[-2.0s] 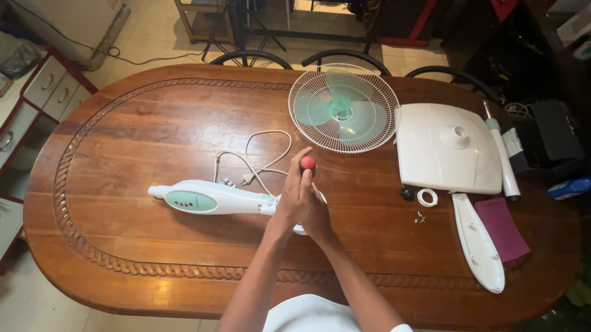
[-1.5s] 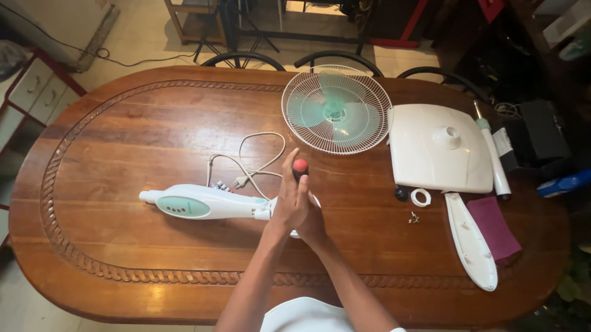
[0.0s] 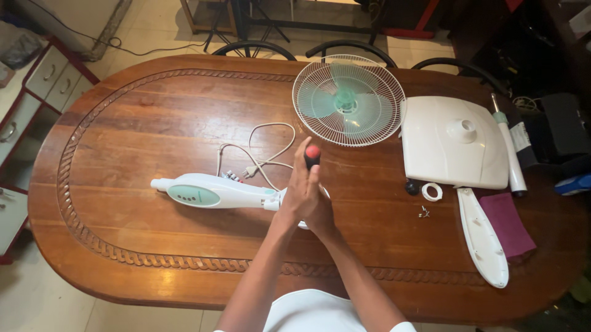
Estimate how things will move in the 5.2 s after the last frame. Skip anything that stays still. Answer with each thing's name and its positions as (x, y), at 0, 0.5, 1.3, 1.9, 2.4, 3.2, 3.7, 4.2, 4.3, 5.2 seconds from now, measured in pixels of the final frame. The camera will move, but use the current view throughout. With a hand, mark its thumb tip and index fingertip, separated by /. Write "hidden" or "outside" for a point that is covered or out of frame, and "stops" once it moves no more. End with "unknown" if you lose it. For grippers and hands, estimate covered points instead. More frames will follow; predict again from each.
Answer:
black screwdriver with red cap: (312, 160) (307, 160) (304, 167) (305, 166) (308, 157) (321, 157) (318, 159) (326, 155) (344, 153) (469, 180)
round white motor front cover: hidden hidden (303, 207) (303, 207) (301, 202) (304, 201) (303, 200) (304, 198) stops
left hand: (315, 169)/(305, 146) (312, 164)/(305, 147) (320, 162)/(297, 146) (313, 176)/(303, 148) (312, 220)/(290, 176) (312, 219)/(292, 175) (312, 218)/(292, 174) (313, 217)/(294, 174) (314, 216)/(294, 173) (319, 213)/(294, 173)
right hand: (297, 194)/(305, 177) (297, 189)/(303, 172) (298, 190)/(302, 175) (300, 181)/(303, 181) (300, 178)/(298, 173) (305, 174)/(304, 168) (305, 177)/(303, 171) (309, 172)/(308, 166) (326, 166)/(323, 160) (450, 192)/(445, 195)

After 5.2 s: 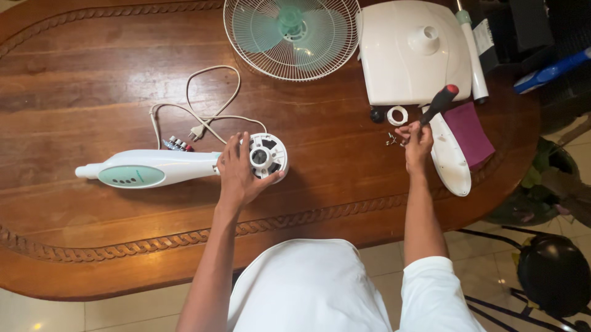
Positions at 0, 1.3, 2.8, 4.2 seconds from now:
black screwdriver with red cap: (435, 107) (451, 86) (270, 124) (276, 111)
white fan column with motor housing: (187, 165) (185, 164) (172, 167) (169, 167)
right hand: (416, 124)/(411, 126) (428, 109)/(426, 106) (258, 146)/(274, 149) (263, 144)/(272, 140)

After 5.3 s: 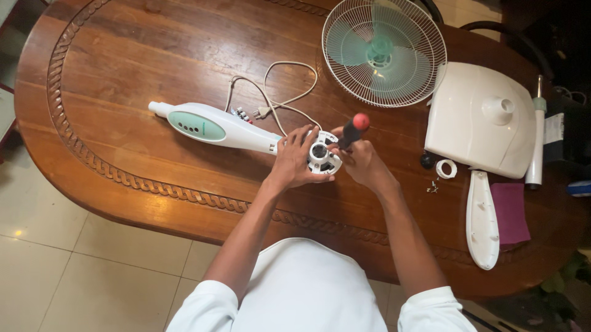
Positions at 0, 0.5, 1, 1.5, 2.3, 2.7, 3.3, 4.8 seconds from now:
black screwdriver with red cap: (350, 135) (337, 127) (347, 126) (335, 121) (360, 120) (352, 139) (343, 148) (351, 134)
right hand: (332, 151)/(334, 136) (333, 149)/(330, 139) (334, 146)/(336, 142) (333, 144)/(331, 138) (340, 140)/(339, 134) (330, 157)/(332, 150) (325, 160)/(325, 153) (335, 150)/(339, 135)

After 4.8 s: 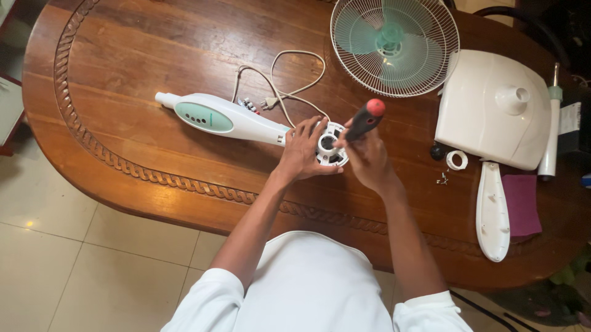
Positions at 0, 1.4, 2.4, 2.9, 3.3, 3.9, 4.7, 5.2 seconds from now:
black screwdriver with red cap: (361, 124) (363, 138) (364, 136) (399, 153) (379, 159) (377, 152) (342, 122) (350, 124)
left hand: (339, 173)/(324, 119) (328, 159)/(328, 168) (328, 156)/(328, 163) (330, 153)/(335, 161) (325, 153)/(333, 160) stops
right hand: (344, 141)/(348, 125) (345, 148)/(349, 145) (349, 144)/(352, 145) (362, 144)/(363, 158) (349, 146)/(355, 159) (346, 143)/(353, 156) (332, 142)/(335, 126) (336, 142)/(340, 124)

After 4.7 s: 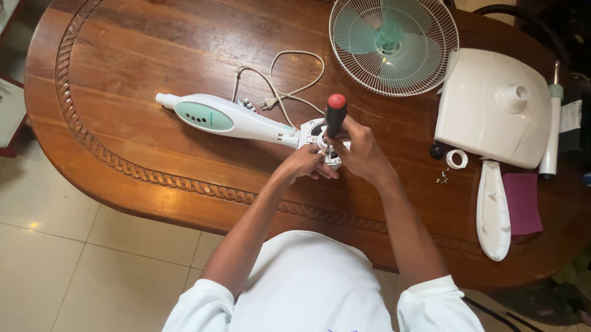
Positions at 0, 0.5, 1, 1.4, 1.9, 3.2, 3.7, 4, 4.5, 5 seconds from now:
black screwdriver with red cap: (334, 119) (342, 120) (397, 117) (366, 159) (362, 155) stops
white fan column with motor housing: (259, 127) (258, 127) (256, 131) (254, 130) (253, 136) (249, 143) (250, 139) stops
round white motor front cover: (325, 141) (325, 141) (326, 145) (323, 151) (323, 169) (321, 167) (321, 174) (323, 172) (313, 170) (316, 171)
left hand: (322, 154)/(330, 159) (321, 155)/(330, 157) (321, 156)/(330, 159) (318, 162)/(324, 161) (317, 176)/(326, 180) (300, 163)/(303, 165) (310, 166)/(296, 166) (310, 152)/(312, 145) (325, 146)/(325, 126) (300, 167)/(304, 157)
right hand: (326, 139)/(330, 124) (331, 139)/(334, 121) (372, 138)/(381, 119) (370, 172)/(374, 164) (345, 151)/(344, 144) (314, 132)/(339, 100) (322, 135)/(340, 129) (334, 158)/(338, 153) (309, 178)/(316, 160) (320, 170)/(324, 163)

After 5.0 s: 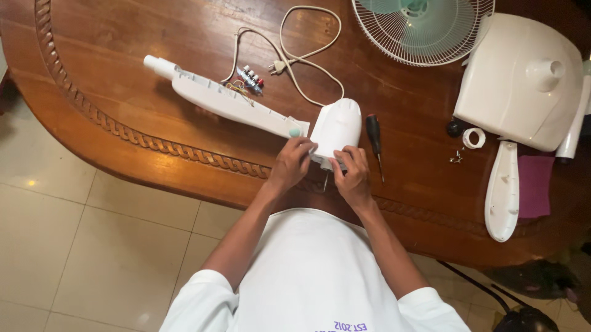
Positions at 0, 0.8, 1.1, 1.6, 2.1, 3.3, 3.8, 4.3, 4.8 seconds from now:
round white motor front cover: (326, 161) (323, 161) (324, 158) (323, 158) (324, 160) (322, 183) (325, 213) (378, 220) (403, 216)
left hand: (309, 155)/(315, 144) (328, 157)/(315, 150) (329, 157)/(317, 149) (330, 157)/(316, 149) (331, 156)/(315, 150) (302, 197)/(310, 186) (319, 215)/(323, 204) (358, 208)/(363, 203) (395, 230)/(394, 224)
right hand: (331, 161)/(336, 153) (315, 119)/(358, 95) (317, 117)/(356, 95) (316, 119)/(355, 94) (318, 118)/(356, 94) (343, 202)/(348, 184) (338, 214)/(338, 202) (405, 237)/(396, 225) (416, 243)/(413, 230)

